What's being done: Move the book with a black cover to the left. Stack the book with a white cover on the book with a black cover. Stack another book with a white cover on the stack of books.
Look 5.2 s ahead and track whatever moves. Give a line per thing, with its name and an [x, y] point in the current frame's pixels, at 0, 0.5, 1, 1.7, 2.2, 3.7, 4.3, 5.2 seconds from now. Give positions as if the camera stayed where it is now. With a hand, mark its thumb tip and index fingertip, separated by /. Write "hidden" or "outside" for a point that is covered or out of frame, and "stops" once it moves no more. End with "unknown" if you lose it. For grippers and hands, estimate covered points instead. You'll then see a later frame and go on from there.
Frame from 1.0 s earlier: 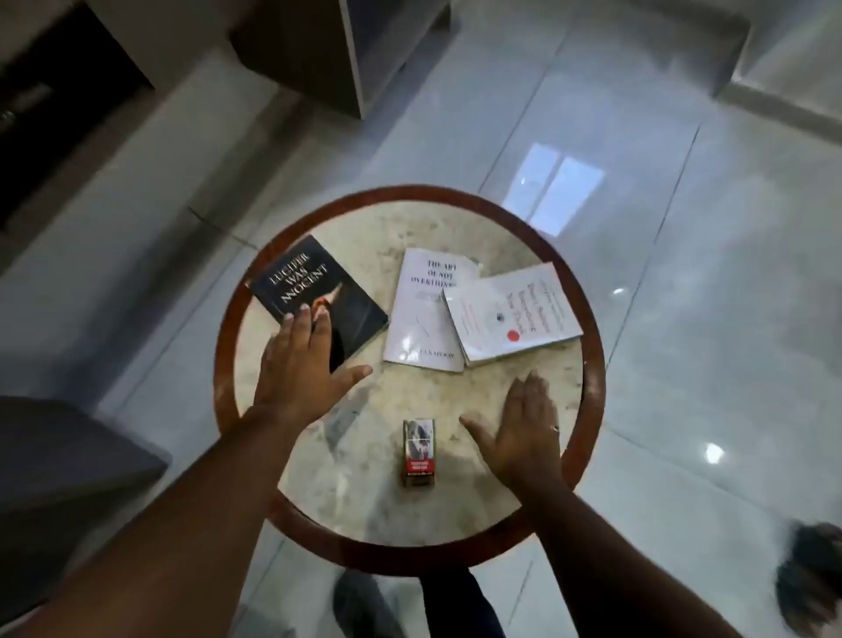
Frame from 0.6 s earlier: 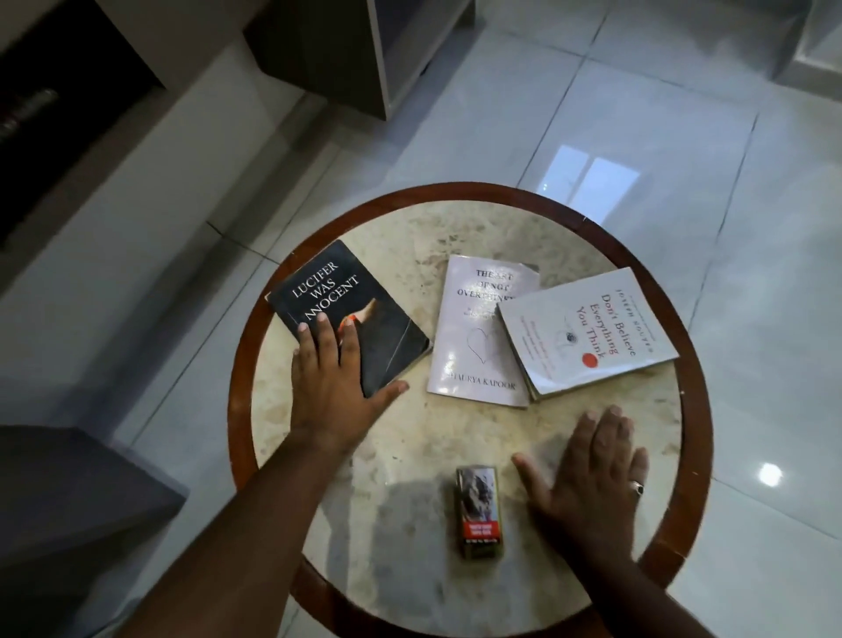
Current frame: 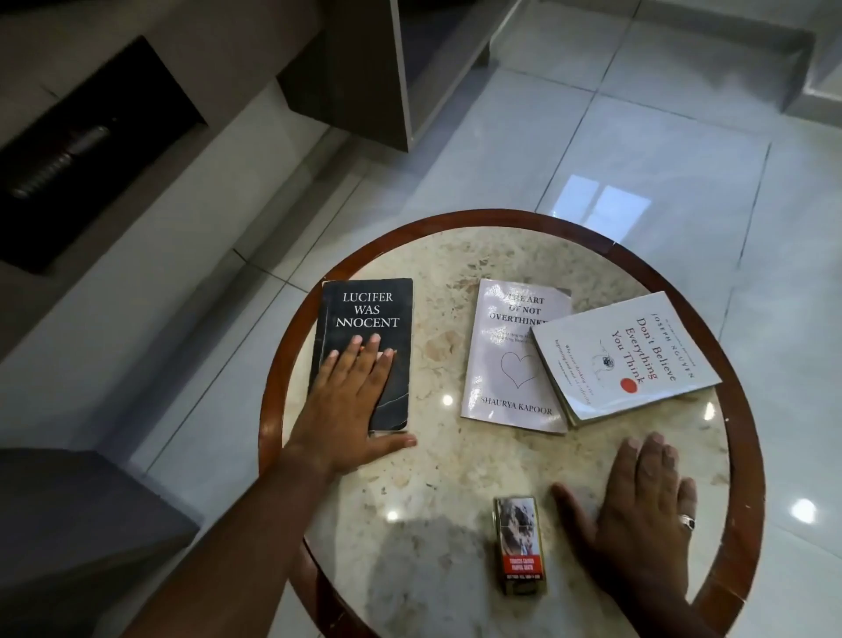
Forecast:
black book "Lucifer Was Innocent": [362, 354] [382, 354] stops
white book "Don't Believe Everything You Think": [625, 358] [625, 358] [631, 356] [386, 339] [348, 346] [383, 334] [399, 356] [399, 356]
pale lilac-white book "The Art of Not Overthinking": [518, 354] [517, 351] [517, 357] [517, 357] [517, 357] [517, 357] [514, 352] [393, 305]
left hand: [416, 435]/[386, 346] [555, 402]/[526, 301] [650, 408]/[609, 306] [425, 336]/[336, 285] [411, 358]/[360, 302] [433, 356]/[362, 307] [576, 381]/[531, 319] [451, 318]/[387, 240]

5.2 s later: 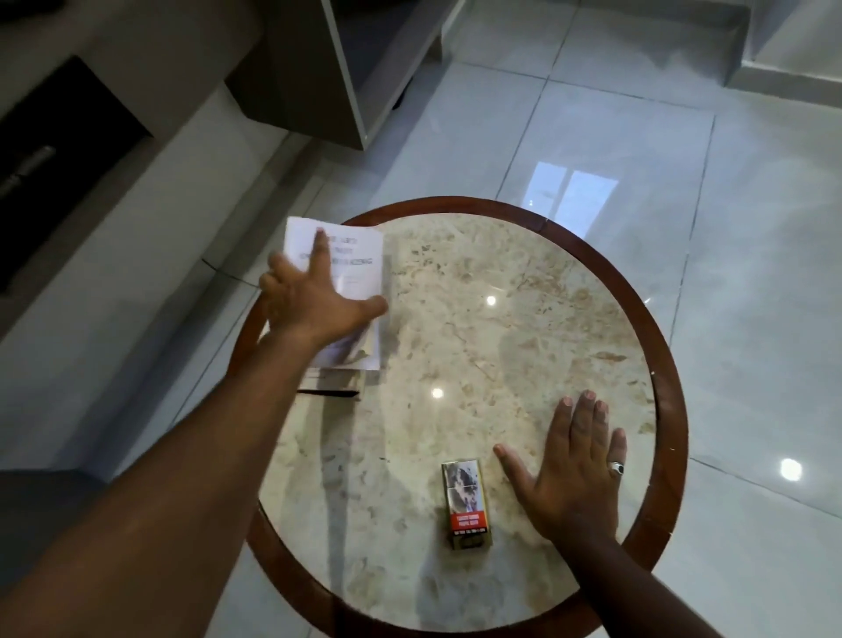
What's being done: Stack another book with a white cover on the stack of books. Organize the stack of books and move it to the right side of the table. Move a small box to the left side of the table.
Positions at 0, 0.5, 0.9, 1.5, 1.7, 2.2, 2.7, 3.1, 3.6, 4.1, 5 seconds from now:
black book "Lucifer Was Innocent": [324, 368] [324, 368] [316, 328] [340, 260] [389, 219] [422, 241] [533, 298] [560, 319] stops
white book "Don't Believe Everything You Think": [326, 355] [326, 355] [304, 328] [338, 262] [357, 226] [407, 248] hidden hidden hidden hidden hidden
pale lilac-white book "The Art of Not Overthinking": [331, 293] [318, 325] [324, 325] [356, 278] [404, 251] [426, 281] [535, 310] [559, 326] stops
small cigarette box with red label: [466, 501] [466, 501] [466, 501] [466, 501] [466, 501] [466, 501] [466, 501] [466, 501] [466, 501] [467, 499] [326, 341]
left hand: [386, 301]/[320, 232] [373, 338]/[311, 284] [325, 303]/[293, 312] [327, 236]/[323, 257] [374, 203]/[363, 209] [403, 253]/[390, 253] [502, 276]/[480, 310] [521, 289]/[503, 326] [509, 332]/[474, 344] [489, 572]/[452, 449] [341, 377]/[314, 318]
right hand: [505, 448]/[572, 398] [502, 450]/[569, 400] [429, 363]/[461, 353] [378, 241]/[397, 267] [432, 220]/[445, 225] [451, 270]/[462, 267] [574, 257]/[578, 288] [596, 283]/[616, 309] [602, 305]/[626, 315] [513, 496]/[538, 442] [443, 474]/[467, 423]

